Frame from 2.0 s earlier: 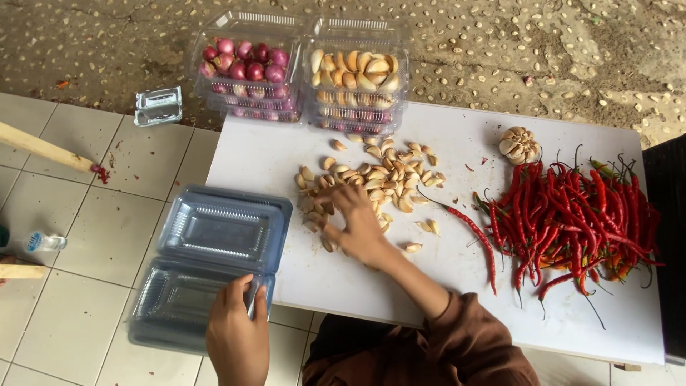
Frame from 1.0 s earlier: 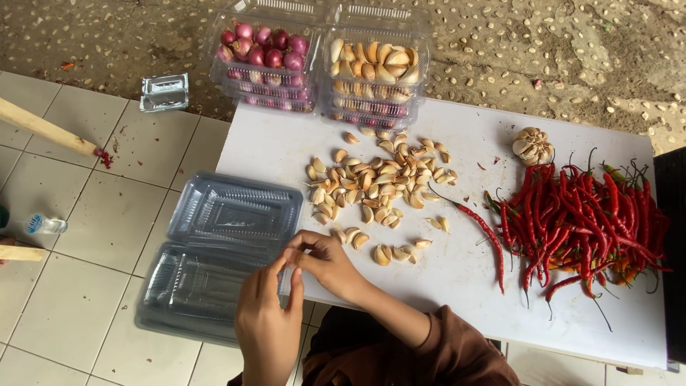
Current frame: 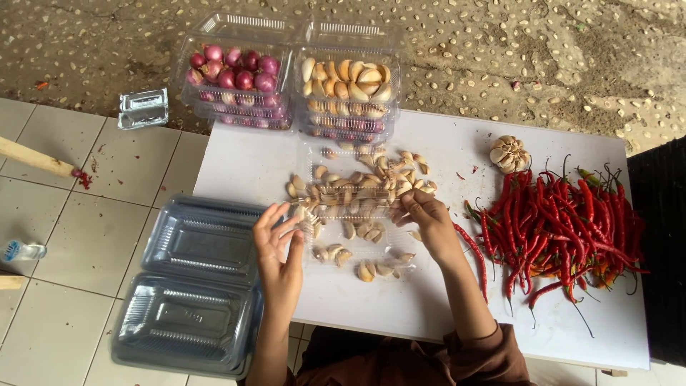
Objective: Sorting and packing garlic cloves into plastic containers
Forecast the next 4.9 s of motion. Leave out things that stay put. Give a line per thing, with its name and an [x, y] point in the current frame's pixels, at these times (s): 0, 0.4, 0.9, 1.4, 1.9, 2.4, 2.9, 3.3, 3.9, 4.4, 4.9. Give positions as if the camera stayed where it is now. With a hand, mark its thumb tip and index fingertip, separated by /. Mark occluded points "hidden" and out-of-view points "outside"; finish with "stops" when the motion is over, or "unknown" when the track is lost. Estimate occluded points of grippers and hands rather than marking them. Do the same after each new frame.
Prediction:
clear plastic clamshell container: [356, 206] [358, 208] [332, 207] [327, 203] [338, 201] [333, 203] [337, 202] [335, 201] [335, 200] [327, 199] [318, 196]
orange-tinted garlic clove: hidden hidden hidden hidden hidden [401, 190] [371, 206] [367, 208] [368, 208] [363, 205] [356, 208]
left hand: [299, 234]/[275, 204] [308, 230]/[313, 186] [297, 233]/[290, 185] [289, 231]/[289, 183] [297, 229]/[300, 181] [304, 231]/[300, 182] [307, 230]/[303, 180] [307, 231]/[301, 181] [303, 229]/[303, 179] [290, 223]/[296, 177] [270, 226]/[280, 179]
right hand: [405, 198]/[394, 209] [407, 193]/[396, 203] [378, 179]/[370, 184] [379, 196]/[377, 194] [381, 202]/[376, 188] [392, 196]/[396, 185] [373, 209]/[374, 204] [370, 210]/[371, 203] [374, 217]/[382, 194] [384, 202]/[390, 188] [378, 198]/[371, 186]

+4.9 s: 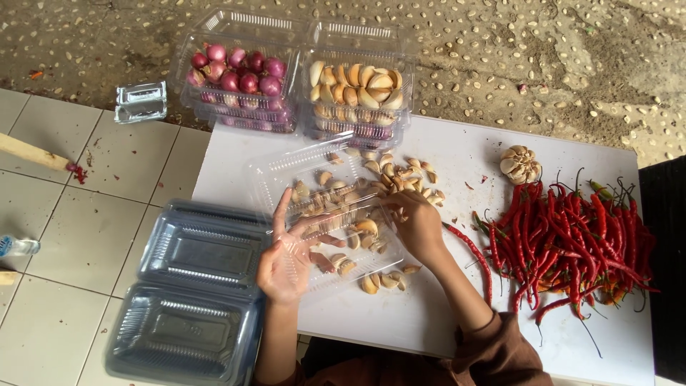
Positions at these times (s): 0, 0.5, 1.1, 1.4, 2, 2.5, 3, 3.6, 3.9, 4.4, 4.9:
clear plastic clamshell container: [326, 211] [312, 216] [314, 216] [317, 217] [342, 213] [346, 215] [345, 213] stops
orange-tinted garlic clove: [367, 226] [357, 226] [358, 226] [361, 228] [378, 227] [381, 227] [379, 227] stops
cream garlic clove: hidden hidden hidden hidden [435, 218] [386, 242] [369, 240] [373, 239] [374, 237] stops
left hand: [276, 246]/[286, 192] [262, 252]/[273, 196] [267, 249]/[277, 195] [268, 249]/[280, 195] [293, 245]/[305, 192] [305, 243]/[313, 192] [302, 242]/[310, 191] stops
right hand: [387, 212]/[380, 199] [375, 197]/[367, 200] [369, 206]/[363, 202] [377, 214]/[367, 205] [424, 231]/[432, 213] [388, 248]/[385, 236] [374, 247]/[379, 239] [378, 248]/[386, 238] [375, 243]/[385, 236] [375, 242]/[383, 232] [378, 238]/[386, 230]

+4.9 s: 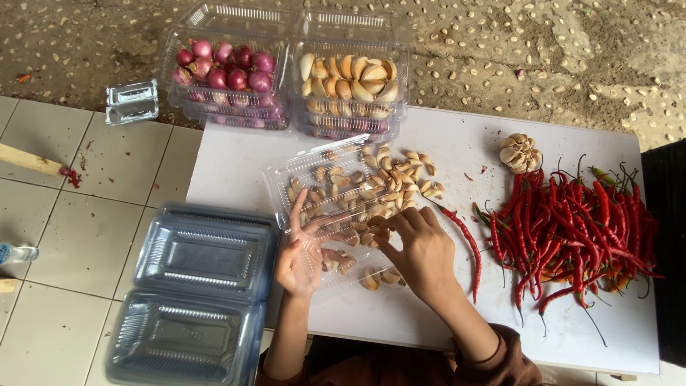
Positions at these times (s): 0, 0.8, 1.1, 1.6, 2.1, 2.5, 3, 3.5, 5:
orange-tinted garlic clove: [375, 222] [368, 224] [368, 224] [370, 225] [372, 226] [372, 227] [374, 229] [376, 231] [374, 236]
pale garlic clove: hidden hidden hidden hidden [373, 189] [408, 208] [383, 248] [378, 264] [379, 267]
left hand: [295, 244]/[302, 190] [279, 247]/[291, 192] [277, 248]/[291, 193] [280, 250]/[292, 192] [281, 250]/[293, 194] [283, 251]/[296, 194] [286, 250]/[298, 195] [290, 251]/[301, 195] [293, 250]/[308, 194]
right hand: [377, 237]/[385, 228] [383, 189]/[381, 180] [376, 176]/[372, 175] [374, 172]/[371, 177] [379, 205]/[374, 184] [412, 214]/[409, 199] [386, 257]/[387, 240] [384, 262]/[384, 258] [385, 276]/[388, 267]

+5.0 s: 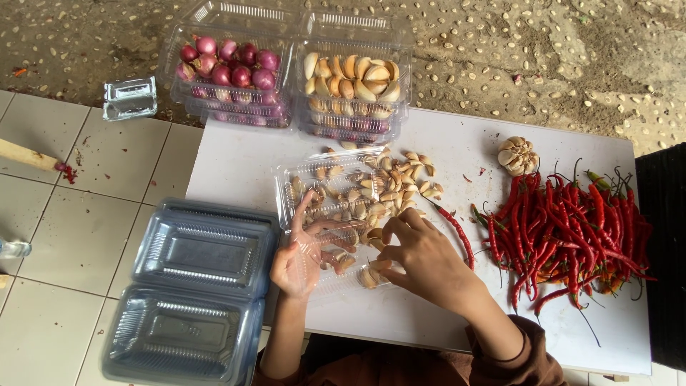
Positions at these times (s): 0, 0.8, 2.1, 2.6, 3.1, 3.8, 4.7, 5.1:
pale garlic clove: hidden hidden hidden [410, 217] [388, 245] [373, 256] stops
right hand: [385, 274]/[388, 265] [391, 270]/[393, 263] [399, 202]/[395, 206] [410, 224]/[413, 207] [391, 253]/[391, 238] [378, 263]/[377, 250] [377, 256]/[373, 254] [377, 255]/[376, 252]

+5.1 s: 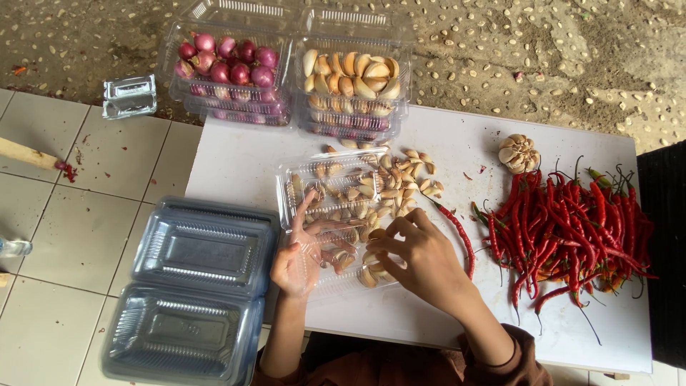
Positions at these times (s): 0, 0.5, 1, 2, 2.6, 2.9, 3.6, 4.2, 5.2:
yellowish garlic clove: hidden hidden hidden hidden [412, 185] [381, 234] [355, 251] stops
right hand: [377, 254]/[375, 250] [374, 257]/[373, 247] [397, 199]/[393, 188] [400, 197]/[387, 188] [410, 196]/[415, 177] [380, 245]/[380, 228] [362, 247]/[360, 249] [353, 261]/[360, 253] [357, 252]/[364, 245]

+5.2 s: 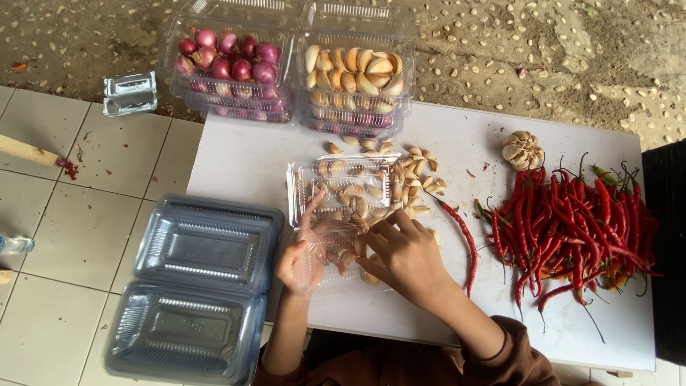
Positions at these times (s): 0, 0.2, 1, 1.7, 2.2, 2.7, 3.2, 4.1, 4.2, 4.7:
left hand: [309, 252]/[322, 201] [310, 253]/[323, 196] [308, 253]/[320, 200] [307, 253]/[320, 196] [309, 252]/[321, 197] [305, 249]/[320, 196] [307, 251]/[319, 199] [292, 242]/[307, 191] stops
right hand: [361, 251]/[367, 244] [359, 253]/[364, 246] [361, 251]/[367, 244] [360, 247]/[369, 242] [358, 253]/[365, 248] [361, 253]/[365, 244] [362, 250]/[368, 243] [418, 170]/[415, 163] [416, 170]/[415, 162] [407, 174]/[412, 165]

